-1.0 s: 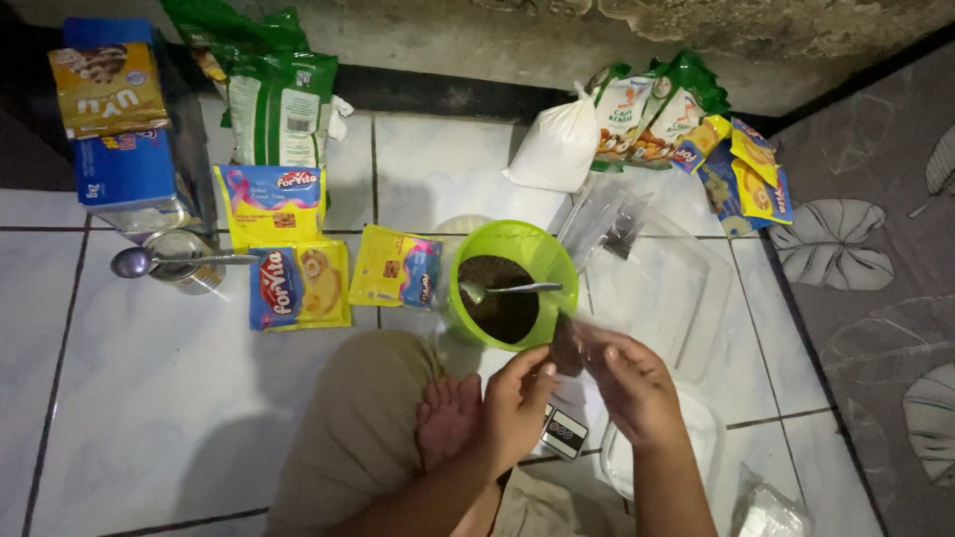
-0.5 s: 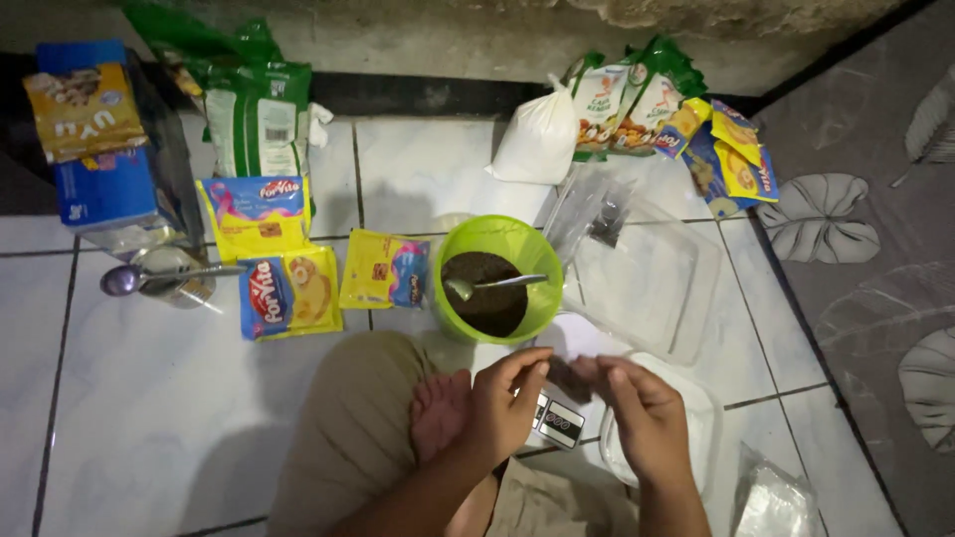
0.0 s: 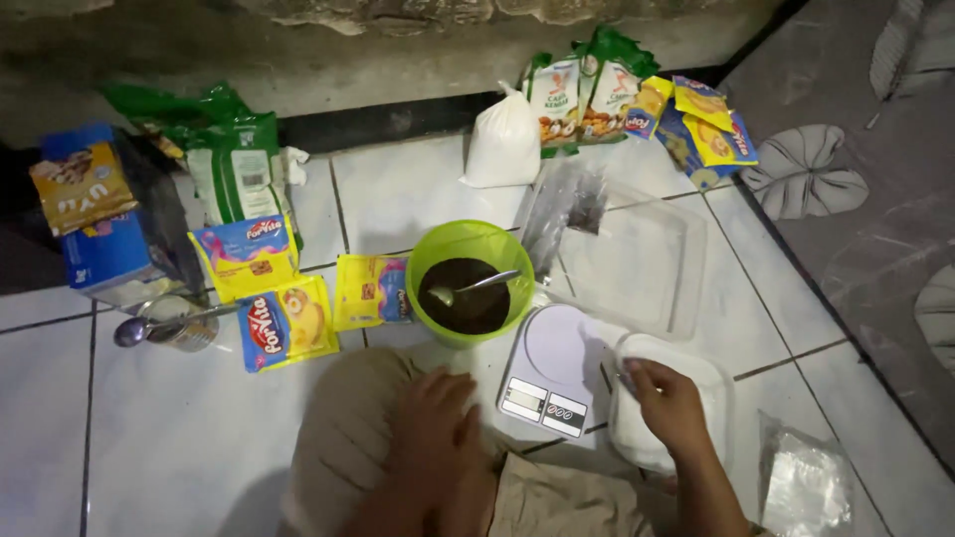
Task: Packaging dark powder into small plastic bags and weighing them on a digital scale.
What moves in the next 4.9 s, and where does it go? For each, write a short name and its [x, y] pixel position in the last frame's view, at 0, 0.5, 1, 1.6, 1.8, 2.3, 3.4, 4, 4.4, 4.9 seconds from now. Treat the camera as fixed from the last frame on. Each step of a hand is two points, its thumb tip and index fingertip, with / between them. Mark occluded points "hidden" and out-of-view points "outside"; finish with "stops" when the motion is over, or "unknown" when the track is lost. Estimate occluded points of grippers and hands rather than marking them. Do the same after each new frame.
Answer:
small clear plastic bag of dark powder: [595, 358] [572, 361] [572, 350] [573, 349] [573, 349] [573, 350] [475, 312] [434, 305] [419, 313] [417, 310]
metal spoon: [470, 286] [470, 286] [470, 286] [470, 286] [470, 286] [470, 286] hidden [478, 288] [470, 299] [517, 283]
left hand: [482, 407]/[476, 397] [485, 401]/[485, 382] [484, 401]/[487, 384] [483, 396]/[484, 386] [483, 395]/[485, 388] [483, 397]/[485, 387] [443, 286]/[465, 302] [389, 284]/[415, 294] [376, 289]/[400, 294] [364, 290]/[389, 302]
right hand: [632, 364]/[625, 365] [606, 359]/[605, 351] [609, 355]/[613, 347] [620, 353]/[628, 356] [618, 354]/[627, 355] [615, 354]/[623, 354] [521, 305]/[504, 290] [489, 278]/[481, 270] [481, 291]/[488, 292] [519, 280]/[516, 273]

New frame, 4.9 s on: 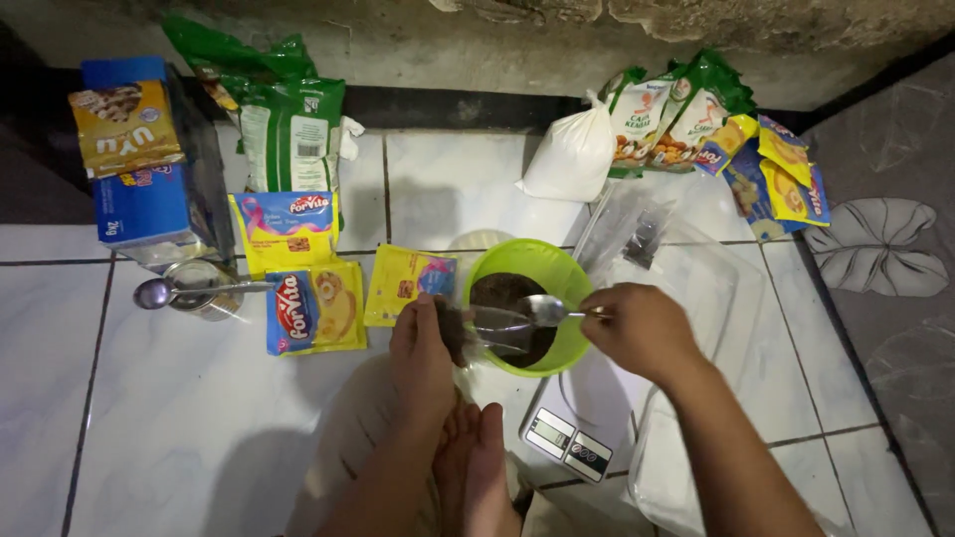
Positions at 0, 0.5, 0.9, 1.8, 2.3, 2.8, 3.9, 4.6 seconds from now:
small clear plastic bag of dark powder: [470, 331] [479, 321] [460, 319] [596, 427] [605, 377] [611, 379] [613, 380] [618, 383]
metal spoon: [567, 312] [562, 310] [588, 278] [520, 315] stops
left hand: [418, 299]/[441, 316] [427, 293]/[445, 299] [417, 292]/[442, 299] [561, 396]/[570, 397] [559, 414]/[564, 400] [561, 418]/[574, 427] outside outside
right hand: [589, 321]/[583, 311] [592, 324]/[593, 320] [616, 302]/[629, 312] [659, 444]/[645, 430] [653, 395]/[644, 383] [665, 399]/[669, 390] [676, 395]/[666, 394] [688, 393]/[665, 397]

